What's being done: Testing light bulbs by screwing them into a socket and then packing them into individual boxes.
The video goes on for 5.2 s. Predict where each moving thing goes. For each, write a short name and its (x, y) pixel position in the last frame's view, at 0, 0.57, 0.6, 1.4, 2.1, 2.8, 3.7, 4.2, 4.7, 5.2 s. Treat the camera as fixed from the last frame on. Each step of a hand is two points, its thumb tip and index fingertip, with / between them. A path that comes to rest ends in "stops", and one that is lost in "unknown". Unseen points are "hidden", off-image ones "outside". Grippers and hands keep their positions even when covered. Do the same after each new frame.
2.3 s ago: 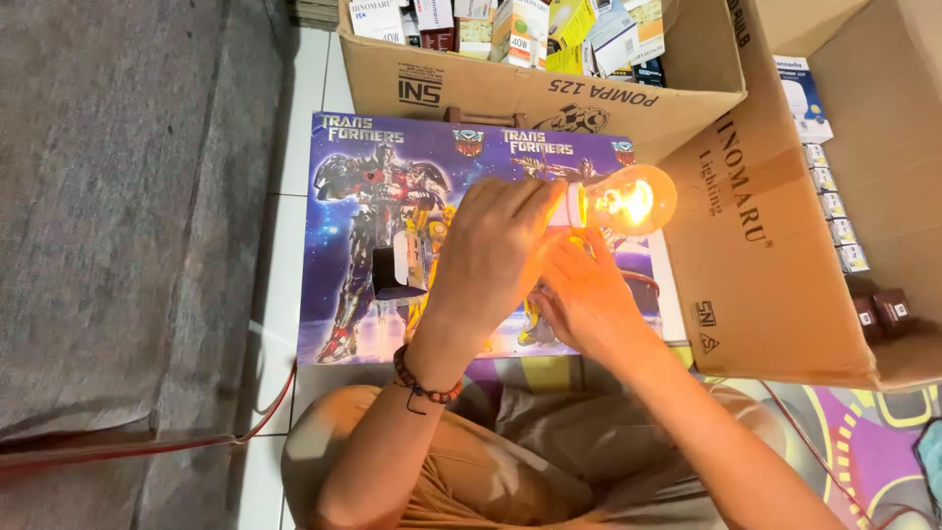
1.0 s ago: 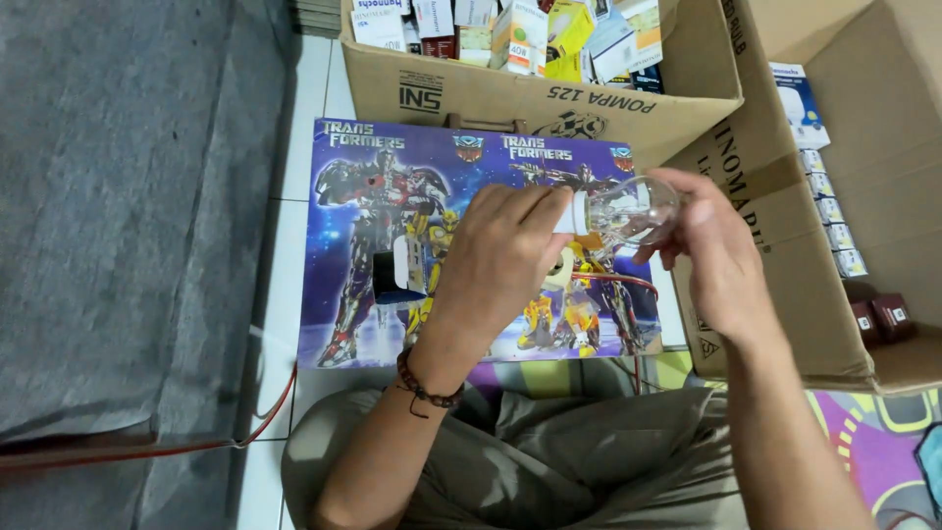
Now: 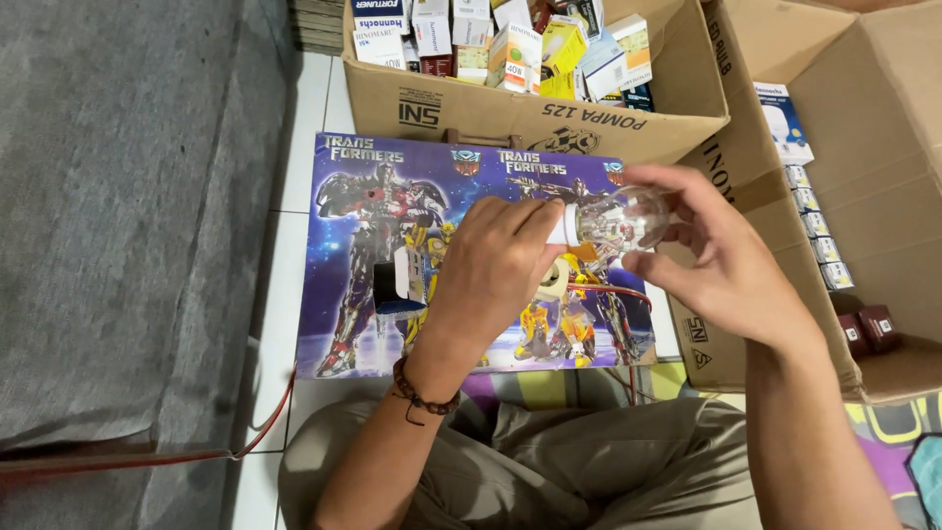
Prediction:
clear glass light bulb: (626, 221) (627, 221) (627, 223) (627, 224) (650, 240) (476, 310) (426, 283) (411, 287) (409, 283) hidden
white gooseneck lamp socket: (561, 225) (562, 226) (563, 226) (560, 227) (520, 216) stops
left hand: (561, 262)/(560, 209) (562, 260)/(560, 210) (561, 260)/(560, 210) (560, 259)/(558, 210) (538, 256)/(494, 200) (394, 260)/(398, 245) (393, 272)/(399, 268) (388, 268)/(394, 268) (387, 254)/(396, 255) (394, 268)/(402, 257)
right hand: (627, 261)/(623, 177) (622, 253)/(625, 177) (623, 253)/(629, 172) (617, 241)/(616, 201) (647, 275)/(661, 209) (494, 328)/(490, 266) (413, 309)/(419, 255) (406, 309)/(401, 265) (456, 282)/(446, 270) (408, 298)/(413, 253)

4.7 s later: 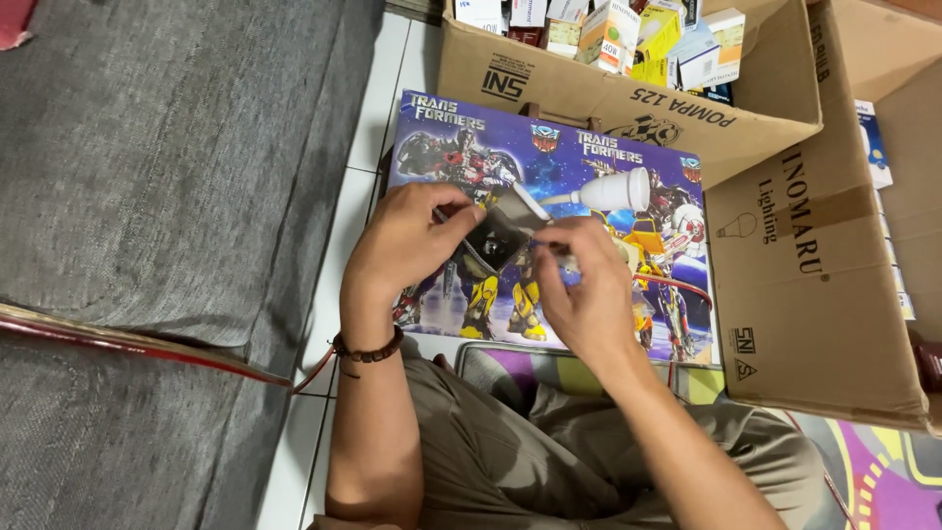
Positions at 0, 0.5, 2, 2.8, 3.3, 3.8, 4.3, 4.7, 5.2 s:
small blue, black and yellow bulb box: (497, 236) (495, 237) (830, 333) outside (888, 304) (860, 311) (866, 266) (857, 214) (833, 197)
left hand: (479, 212)/(482, 216) (477, 229)/(483, 220) (800, 376)/(814, 300) outside (912, 353)/outside (893, 362)/(929, 330) (933, 331)/outside (905, 278)/(937, 242) (882, 265)/(921, 237)
right hand: (541, 250)/(534, 236) (491, 259)/(505, 214) (813, 371)/(853, 311) outside (896, 320)/(907, 294) (870, 318)/(873, 299) (872, 275)/(880, 256) (853, 224)/(884, 204) (841, 206)/(847, 203)

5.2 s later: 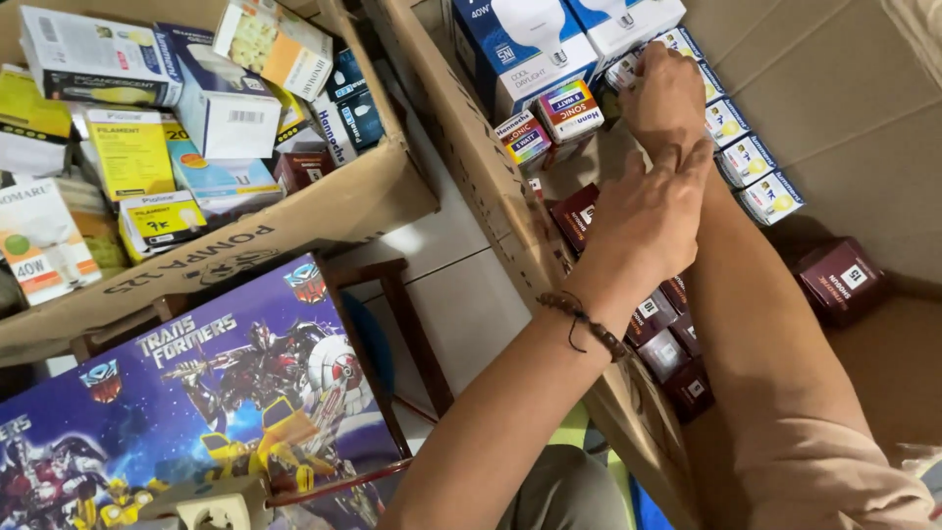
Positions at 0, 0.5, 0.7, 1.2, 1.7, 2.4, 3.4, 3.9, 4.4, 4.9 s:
small blue, black and yellow bulb box: (623, 77) (641, 77) (611, 93) stops
left hand: (669, 213)/(707, 137) (708, 195)/(767, 139) (663, 301)/(707, 246) outside outside outside outside outside outside outside
right hand: (637, 85)/(641, 77) (637, 87)/(664, 76) (574, 122)/(588, 102) (18, 400)/(32, 354) outside outside outside outside outside outside

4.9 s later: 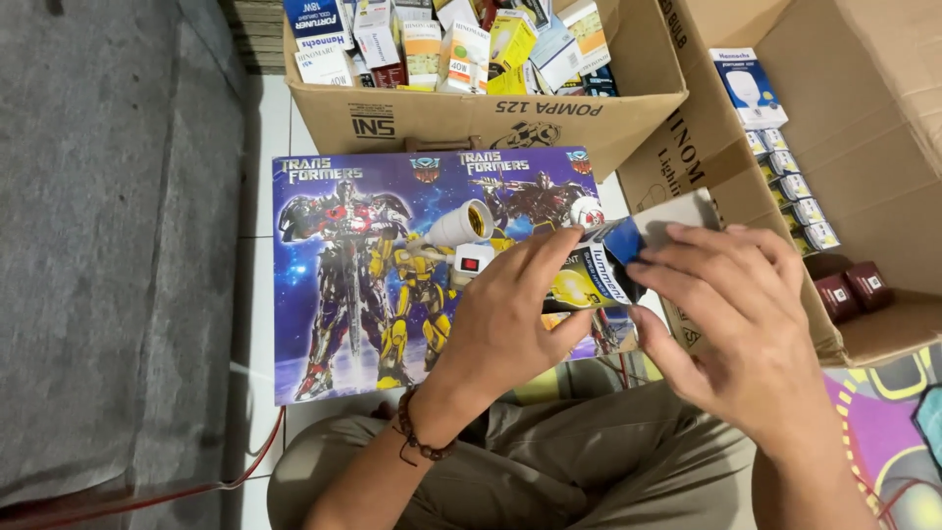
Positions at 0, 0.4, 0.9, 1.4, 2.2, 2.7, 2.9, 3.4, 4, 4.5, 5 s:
small blue, black and yellow bulb box: (592, 272) (585, 272) (593, 291) (605, 308) (313, 174) (392, 188) (391, 188) (378, 182) stops
clear glass light bulb: hidden (639, 269) (651, 279) (661, 300) (674, 257) (589, 217) (581, 206) (534, 202) (523, 204) stops
left hand: (587, 309)/(576, 232) (575, 307)/(572, 233) (578, 318)/(592, 249) (594, 341)/(603, 270) (343, 209)/(278, 160) (396, 227)/(370, 184) (370, 233)/(319, 156) (476, 249)/(460, 205) stops
right hand: (630, 307)/(635, 278) (639, 316)/(636, 303) (638, 293)/(650, 253) (648, 331)/(645, 300) (710, 299)/(713, 210) (619, 246)/(608, 182) (607, 228)/(603, 173) (553, 228)/(534, 164) (544, 233)/(523, 142) (539, 201)/(552, 198) (539, 254)/(517, 165)

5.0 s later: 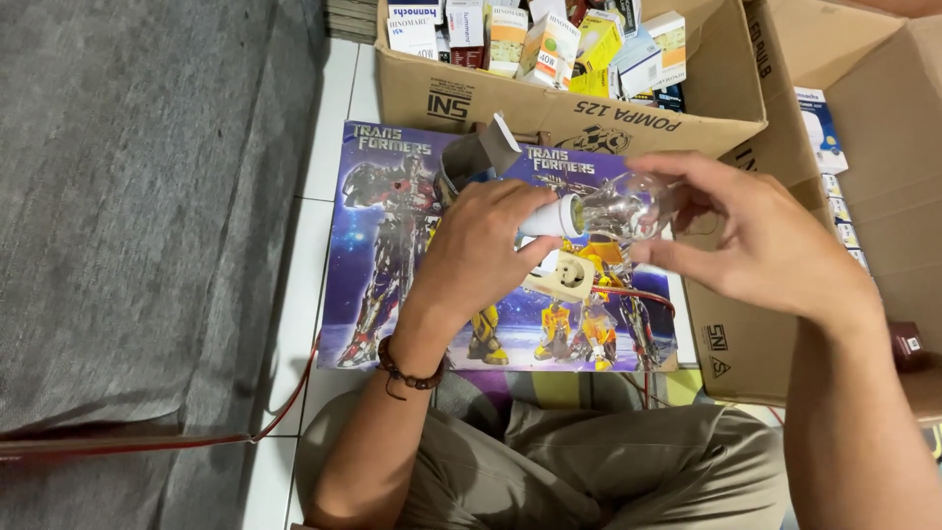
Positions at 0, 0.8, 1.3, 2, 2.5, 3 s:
white gooseneck lamp socket: (551, 218) (551, 221) (555, 218) (563, 216) (599, 230) (604, 232)
clear glass light bulb: (630, 209) (628, 212) (631, 212) (640, 213) (675, 233) (680, 235)
left hand: (558, 244)/(553, 202) (560, 247)/(555, 202) (560, 243)/(557, 205) (564, 235)/(569, 198) (602, 251)/(603, 211) (600, 254)/(605, 212)
right hand: (636, 259)/(625, 167) (630, 218)/(636, 197) (625, 243)/(625, 185) (567, 290)/(553, 263) (567, 310)/(562, 295) (566, 318)/(565, 288)

